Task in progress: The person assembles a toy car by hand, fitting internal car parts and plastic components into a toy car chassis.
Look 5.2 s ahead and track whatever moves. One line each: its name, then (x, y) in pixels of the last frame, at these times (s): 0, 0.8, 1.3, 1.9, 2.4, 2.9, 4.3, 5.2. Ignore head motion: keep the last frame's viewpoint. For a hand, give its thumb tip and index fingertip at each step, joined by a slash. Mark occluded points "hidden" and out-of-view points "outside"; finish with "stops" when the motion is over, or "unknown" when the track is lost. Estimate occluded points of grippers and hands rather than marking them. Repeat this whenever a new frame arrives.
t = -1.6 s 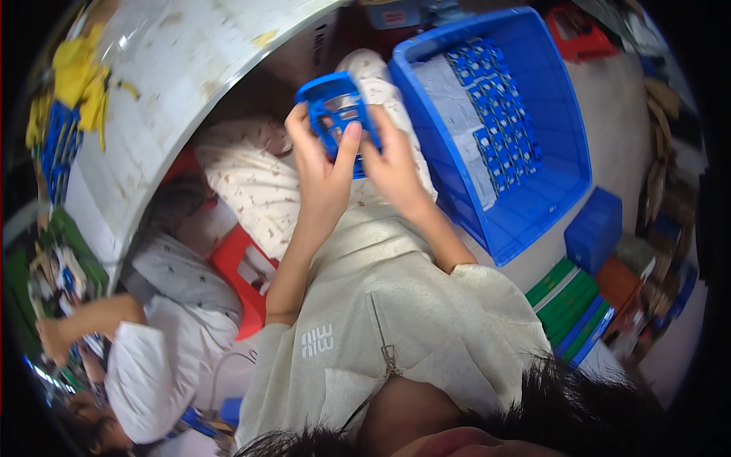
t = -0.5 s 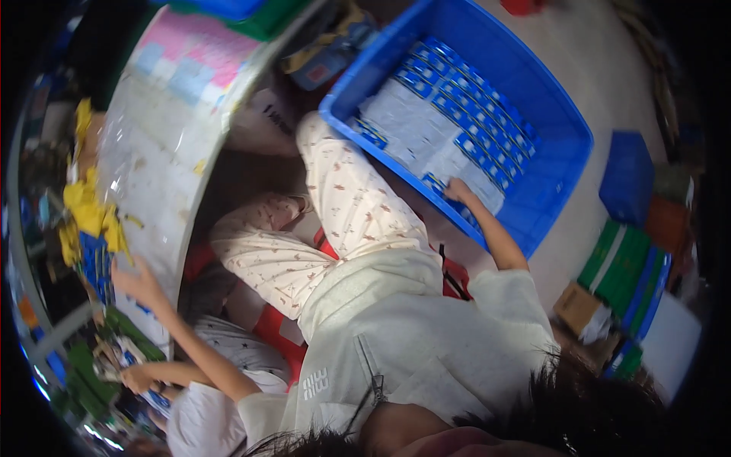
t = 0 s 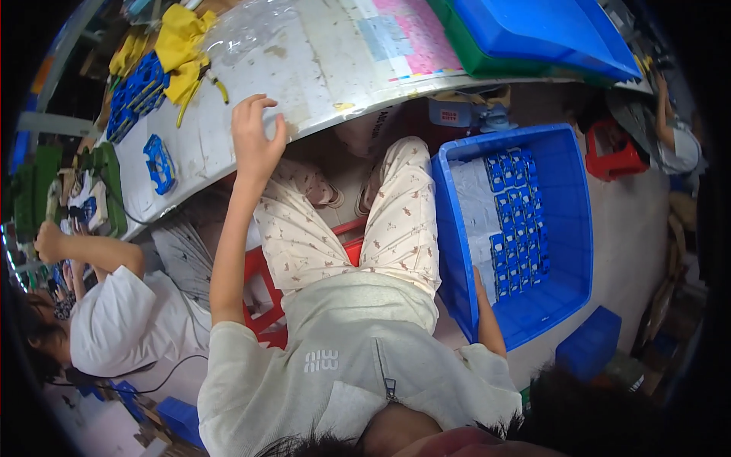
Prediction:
blue toy car body shell: hidden (505, 244) (509, 220) (454, 214) (451, 220) (444, 217) (373, 65) (362, 85)
clear plastic window insert: hidden hidden (307, 84) (343, 102) (385, 198) (354, 154) (319, 166) (340, 166)
left hand: (277, 115)/(272, 104) (268, 24)/(257, 13) (303, 69)/(298, 80) (350, 133)/(346, 106) (370, 222)/(387, 209) (345, 176)/(360, 163) (283, 182)/(296, 170) (308, 177)/(325, 169)
right hand: (460, 268)/(465, 268) (500, 242)/(511, 252) (515, 225)/(517, 206) (481, 224)/(446, 195) (489, 215)/(431, 196) (479, 212)/(428, 194) (359, 67)/(373, 31) (377, 142)/(379, 185)

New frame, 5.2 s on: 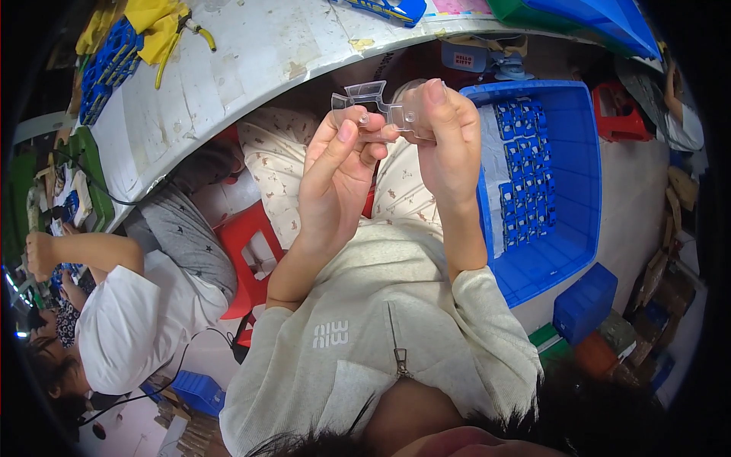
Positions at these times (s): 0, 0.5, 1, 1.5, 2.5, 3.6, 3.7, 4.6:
blue toy car body shell: (386, 8) (386, 8) (386, 8) (386, 8) (386, 8) outside outside (448, 124)
clear plastic window insert: (383, 109) (361, 104) (362, 110) (381, 138) (374, 161) (300, 101) (301, 104) (372, 152)
left hand: (338, 123)/(359, 113) (305, 126)/(324, 109) (308, 129)/(326, 118) (353, 135)/(366, 132) (317, 106)/(334, 126) (253, 157)/(261, 153) (254, 158)/(258, 153) (329, 178)/(325, 164)
right hand: (435, 82)/(431, 134) (468, 80)/(455, 103) (503, 82)/(474, 130) (409, 145)/(410, 158) (407, 175)/(420, 176) (357, 4)/outside (357, 6)/outside (516, 192)/(486, 82)

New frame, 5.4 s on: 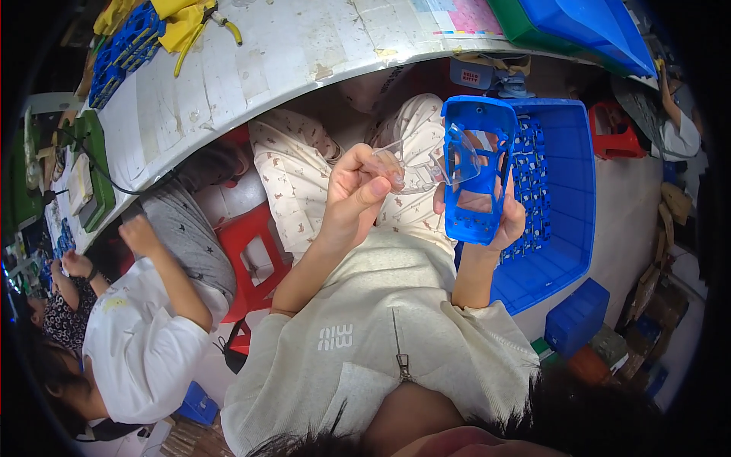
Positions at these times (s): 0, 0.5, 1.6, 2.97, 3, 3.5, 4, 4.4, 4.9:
blue toy car body shell: (477, 169) (482, 165) (494, 152) (503, 129) (503, 129) (501, 131) (501, 136) (481, 140) (487, 136)
left hand: (383, 187)/(376, 174) (377, 177)/(371, 165) (329, 70)/(330, 66) (379, 50)/(378, 48) (380, 51)/(379, 50) (390, 74)/(387, 71) (391, 198)/(396, 194) outside outside
right hand: (519, 203)/(483, 124) (506, 210)/(498, 126) (508, 184)/(506, 125) (515, 148)/(517, 116) (514, 148)/(516, 116) (513, 149)/(516, 118) (513, 154)/(516, 122) (494, 160)/(492, 115) (516, 164)/(472, 95)

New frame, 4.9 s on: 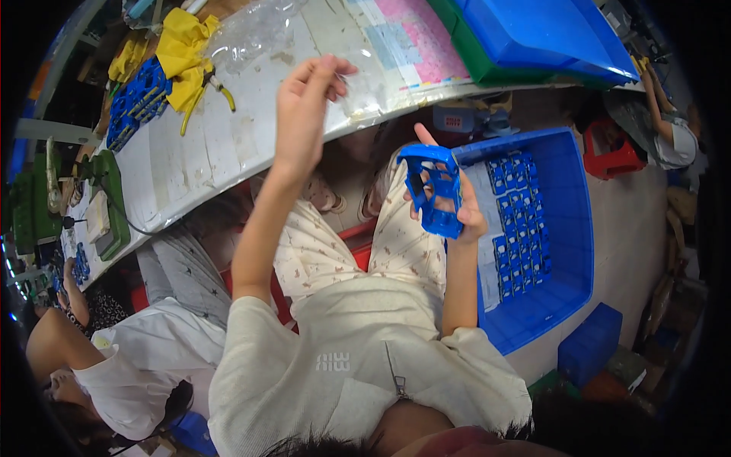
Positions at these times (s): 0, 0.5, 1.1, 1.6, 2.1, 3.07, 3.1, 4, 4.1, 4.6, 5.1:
blue toy car body shell: (433, 190) (425, 231) (412, 225) (430, 216) (435, 255) (436, 236) (433, 230) (349, 82) (349, 82) (368, 67) (380, 177)
clear plastic window insert: (356, 75) (404, 156) (277, 143) (348, 186) (397, 247) (364, 207) (358, 200) (340, 187) (327, 174) (307, 179) (379, 199)
left hand: (328, 58)/(348, 68) (371, 163)/(383, 155) (292, 137)/(287, 133) (343, 210)/(348, 204) (381, 266)/(388, 262) (338, 231)/(342, 230) (335, 227)/(339, 225) (311, 194)/(321, 193) (295, 190)/(305, 192) (275, 196)/(284, 193) (356, 238)/(373, 226)
right hand: (467, 212)/(425, 149) (464, 257)/(417, 194) (447, 246)/(409, 186) (460, 233)/(429, 182) (482, 260)/(424, 236) (472, 251)/(435, 178) (467, 248)/(434, 177) (353, 140)/(378, 176) (385, 111)/(399, 152) (353, 85)/(376, 50) (423, 164)/(382, 146)

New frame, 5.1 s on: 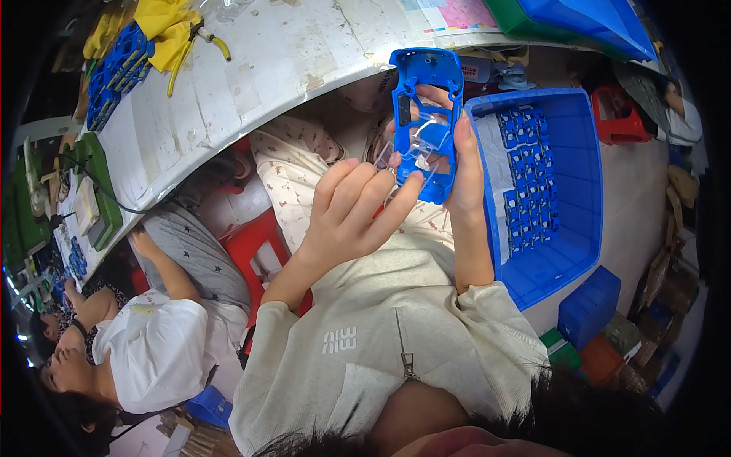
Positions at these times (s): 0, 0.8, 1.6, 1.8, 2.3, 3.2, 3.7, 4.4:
blue toy car body shell: (425, 123) (432, 138) (438, 143) (435, 146) (421, 152) (405, 167) (397, 164) (386, 158)
clear plastic window insert: (420, 149) (426, 167) (429, 170) (428, 174) (425, 168) (409, 184) (405, 179) (397, 170)
left hand: (393, 194)/(416, 181) (407, 208)/(429, 197) (402, 213)/(429, 200) (403, 221)/(431, 206) (428, 214)/(432, 181) (407, 152)/(403, 140) (403, 145)/(397, 124) (393, 140)/(386, 127)
right hand: (473, 111)/(418, 89) (477, 129)/(424, 101) (484, 136)/(433, 105) (480, 139)/(431, 109) (462, 153)/(422, 121) (450, 165)/(414, 134) (436, 166)/(412, 129) (408, 168)/(404, 130)

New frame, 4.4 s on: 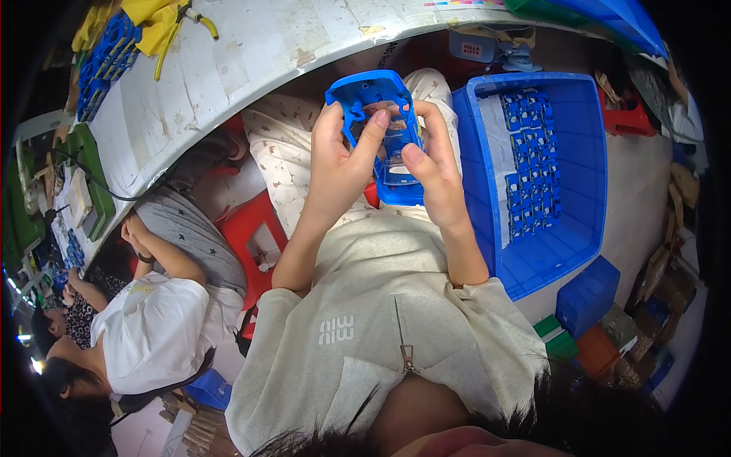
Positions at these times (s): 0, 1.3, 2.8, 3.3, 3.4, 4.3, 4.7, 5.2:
blue toy car body shell: (380, 135) (388, 128) (402, 118) (388, 125) (372, 129) (115, 109) stops
clear plastic window insert: (392, 149) (391, 140) (396, 122) (407, 113) (399, 109) hidden hidden hidden
left hand: (388, 116)/(381, 102) (389, 115)/(381, 105) (402, 136)/(399, 113) (404, 127)/(404, 113) (412, 127)/(392, 104) outside outside (285, 10)/outside
right hand: (403, 146)/(401, 106) (401, 120)/(403, 117) (408, 133)/(410, 124) (409, 128)/(410, 115) (403, 123)/(404, 116) (492, 135)/(489, 127) (517, 170)/(518, 166) (504, 166)/(515, 162)

